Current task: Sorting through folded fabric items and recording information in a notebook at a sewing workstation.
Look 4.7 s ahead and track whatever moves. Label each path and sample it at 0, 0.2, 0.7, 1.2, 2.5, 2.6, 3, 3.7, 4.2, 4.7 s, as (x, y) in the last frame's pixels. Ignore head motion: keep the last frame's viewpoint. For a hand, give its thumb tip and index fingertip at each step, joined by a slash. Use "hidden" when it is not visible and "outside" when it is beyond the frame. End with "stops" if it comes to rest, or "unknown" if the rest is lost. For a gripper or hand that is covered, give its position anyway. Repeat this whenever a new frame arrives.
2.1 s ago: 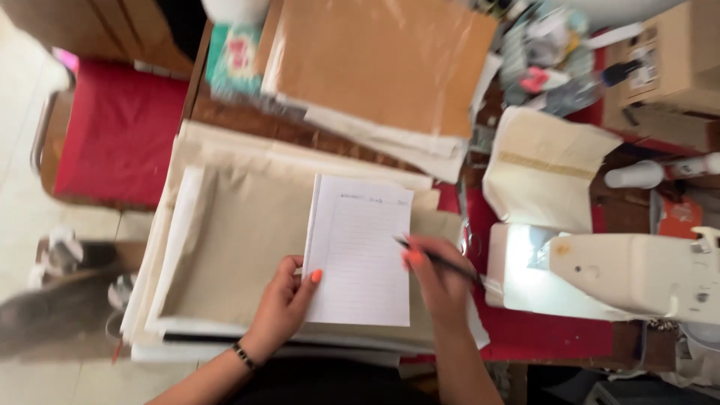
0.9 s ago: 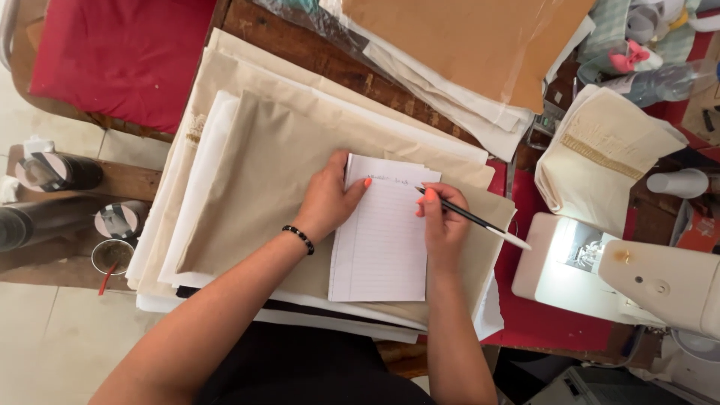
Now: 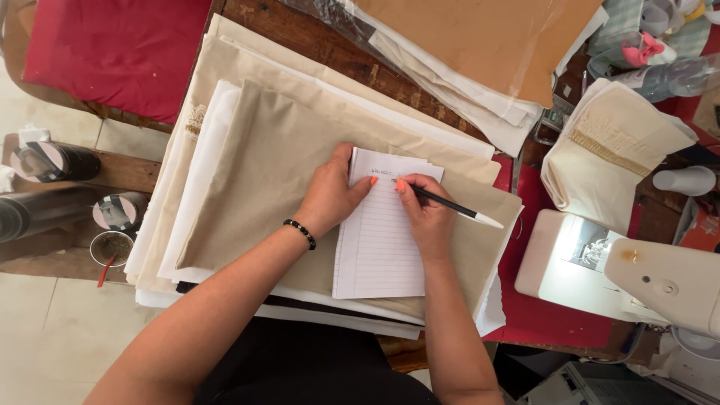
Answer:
white lined notepad: (385, 225) (384, 226) (384, 226) (384, 225) (387, 227) (387, 227) (386, 226) (386, 225) (410, 202) outside
black pen with white cap: (450, 205) (451, 208) (451, 207) (453, 207) (480, 220) (479, 220) (478, 215) (480, 212) (507, 279) (499, 257)
folded khaki fabric: (332, 205) (332, 205) (332, 205) (332, 205) (332, 205) (332, 205) (332, 205) (332, 205) (332, 205) (387, 229)
left hand: (371, 184)/(355, 157) (371, 184)/(356, 157) (371, 183)/(355, 157) (370, 183)/(355, 157) (368, 182)/(354, 155) (368, 182)/(354, 155) (369, 182)/(355, 155) (368, 181)/(355, 155) (382, 116)/(377, 101) outside
right hand: (401, 181)/(402, 182) (402, 181)/(403, 183) (403, 181)/(404, 182) (405, 181)/(405, 183) (439, 188)/(438, 190) (438, 187)/(437, 189) (437, 187)/(435, 189) (440, 186)/(440, 187) (519, 229)/(510, 217) (488, 234)/(518, 213)

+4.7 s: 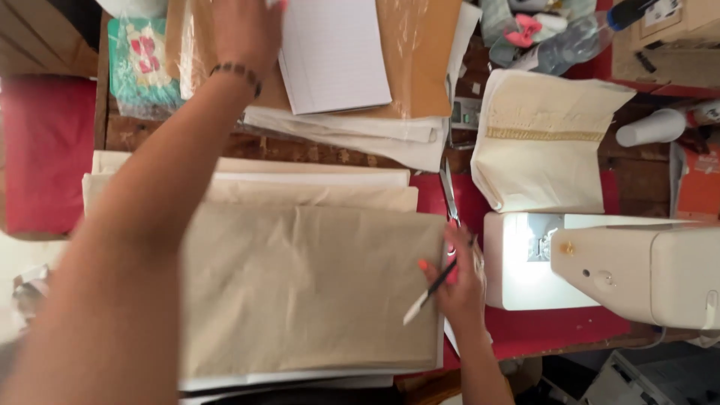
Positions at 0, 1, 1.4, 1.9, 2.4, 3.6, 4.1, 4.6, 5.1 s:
white lined notepad: (332, 47) (333, 45) (333, 45) (333, 45) (333, 45) (333, 45) (333, 45) (333, 45) (363, 43)
black pen with white cap: (439, 281) outside outside outside hidden (403, 370) (558, 292) (435, 343) (466, 335)
folded khaki fabric: (304, 290) (375, 230) (666, 126) (570, 145) (563, 126) stops
black fabric with gold stripes: (273, 377) (273, 377) (273, 377) (273, 377) (273, 377) (298, 289) (310, 183) (311, 261) (303, 248)
left hand: (286, 17)/outside (83, 210)/(67, 184) (489, 129)/(499, 94) (487, 88)/(478, 56) (352, 195)/(358, 162) (142, 367)/(153, 351) outside (205, 283)/(228, 270) (335, 52)/(322, 40)
right hand: (423, 260)/(445, 230) outside outside outside (662, 290)/(626, 270) (400, 348)/(399, 333) (549, 267)/(550, 254) (410, 335)/(420, 310) (458, 317)/(438, 286)

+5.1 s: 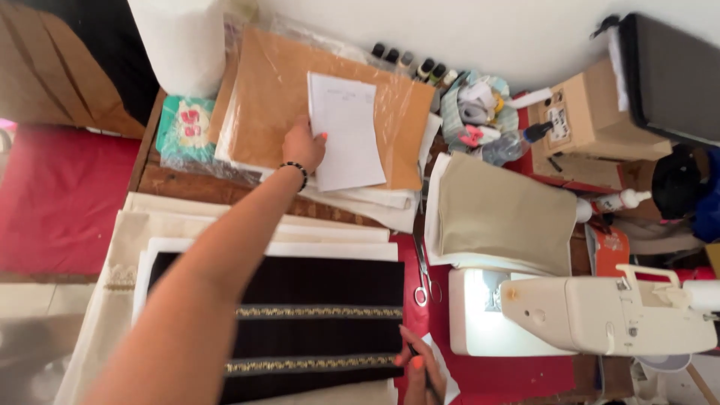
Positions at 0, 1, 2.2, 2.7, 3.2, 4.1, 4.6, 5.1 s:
white lined notepad: (344, 133) (280, 345) (280, 343) (278, 342) (279, 342) (252, 355) stops
black pen with white cap: (428, 377) (325, 314) (328, 314) (331, 313) (331, 316) (349, 315) (342, 317) (342, 318)
left hand: (322, 137)/(312, 127) (265, 310)/(252, 290) (264, 312)/(253, 289) (262, 312)/(251, 290) (262, 312)/(251, 290) (227, 324)/(218, 299) stops
right hand: (420, 357)/(403, 333) (276, 304)/(282, 305) (282, 302)/(286, 302) (287, 302)/(291, 302) (287, 300)/(291, 302) (308, 302)/(310, 297) (300, 303)/(302, 303) (303, 302)/(304, 306)

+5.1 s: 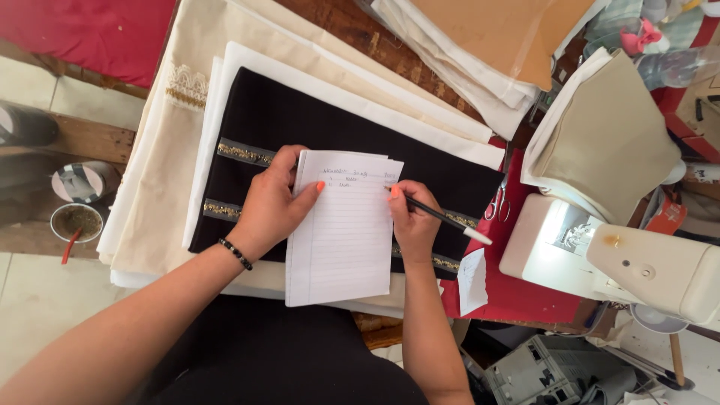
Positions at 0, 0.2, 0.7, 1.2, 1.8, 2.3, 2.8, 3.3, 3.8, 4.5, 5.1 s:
white lined notepad: (342, 227) (344, 223) (347, 228) (556, 30) outside stops
black pen with white cap: (439, 215) (443, 211) (454, 212) (555, 192) (509, 195) (447, 301) outside outside outside (657, 276) (425, 352)
black fabric with gold stripes: (343, 137) (343, 137) (343, 137) (343, 137) (343, 137) (355, 198) (609, 211) outside (651, 171) (637, 181) (637, 181)
cream fabric with lace trim: (163, 169) (163, 169) (163, 169) (163, 169) (163, 169) (163, 169) (163, 169) (163, 169) (163, 169) (163, 169) (327, 200)
left hand: (318, 185)/(311, 154) (319, 184)/(311, 154) (318, 184)/(311, 153) outside (327, 229)/(357, 199) (193, 212)/(244, 216) (526, 26)/outside (619, 154)/(638, 164) (508, 169)/(539, 176) (172, 293)/(188, 268) (158, 269)/(176, 260)
right hand: (398, 185)/(396, 189) (400, 183)/(398, 187) (433, 188)/(422, 181) (549, 129)/(576, 107) (523, 146)/(493, 152) (457, 267)/(446, 263) outside outside (689, 272)/(698, 242) (643, 266)/(703, 234) (416, 321)/(462, 282)

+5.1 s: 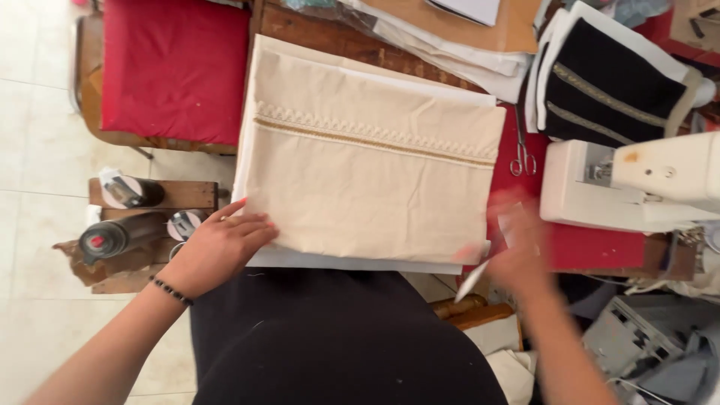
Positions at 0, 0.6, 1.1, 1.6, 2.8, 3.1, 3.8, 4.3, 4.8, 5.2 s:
black pen with white cap: (477, 276) (628, 164) outside (481, 263) (631, 348) (627, 346) (493, 108) (471, 270) (536, 197) (509, 277)
cream fabric with lace trim: (369, 163) (441, 76) outside (370, 152) (379, 332) (394, 332) (366, 154) (367, 159) (379, 145) (361, 154)
left hand: (263, 237)/(273, 231) (263, 12)/outside outside (226, 228)/(261, 214) unknown
right hand: (463, 252)/(494, 212) (661, 139)/(639, 134) outside (466, 240)/(474, 225) (658, 393)/(638, 379) (646, 386)/(631, 377) (495, 94)/(511, 89) (455, 252)/(461, 238) (531, 174)/(538, 171) (510, 246)/(517, 245)

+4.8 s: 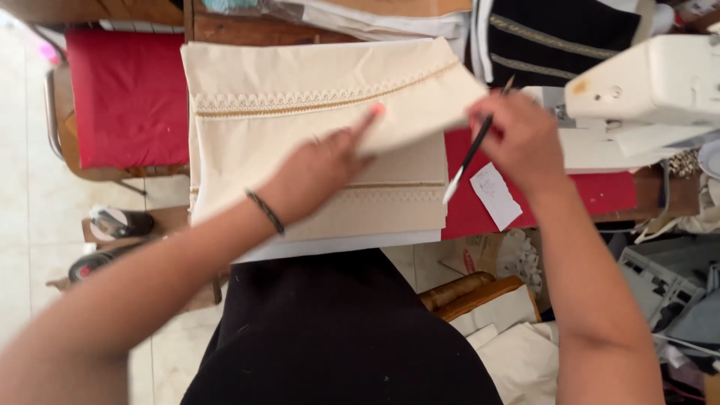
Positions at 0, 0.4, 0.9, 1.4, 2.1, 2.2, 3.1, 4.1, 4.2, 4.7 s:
white lined notepad: outside outside outside outside outside outside outside (325, 148) stops
black pen with white cap: (478, 141) (474, 230) (432, 240) (479, 48) (440, 279) (443, 276) hidden (377, 135) stops
cream fabric with lace trim: (321, 124) (307, 138) (307, 163) (323, 24) (314, 187) (314, 189) (303, 182) stops
cream fabric with lace trim: (377, 202) (377, 202) (361, 146) (338, 66) hidden hidden hidden hidden hidden hidden
left hand: (340, 174)/(384, 163) (342, 226)/(363, 218) (338, 260)/(349, 231) (248, 23)/outside (310, 269)/(345, 257) (317, 283)/(337, 245) outside (322, 144)/(312, 133) stops
right hand: (468, 119)/(474, 114) (470, 198)/(476, 196) (433, 215)/(426, 206) (515, 87)/(486, 70) (450, 258)/(428, 243) (423, 274)/(431, 256) outside (336, 133)/(338, 136) stops

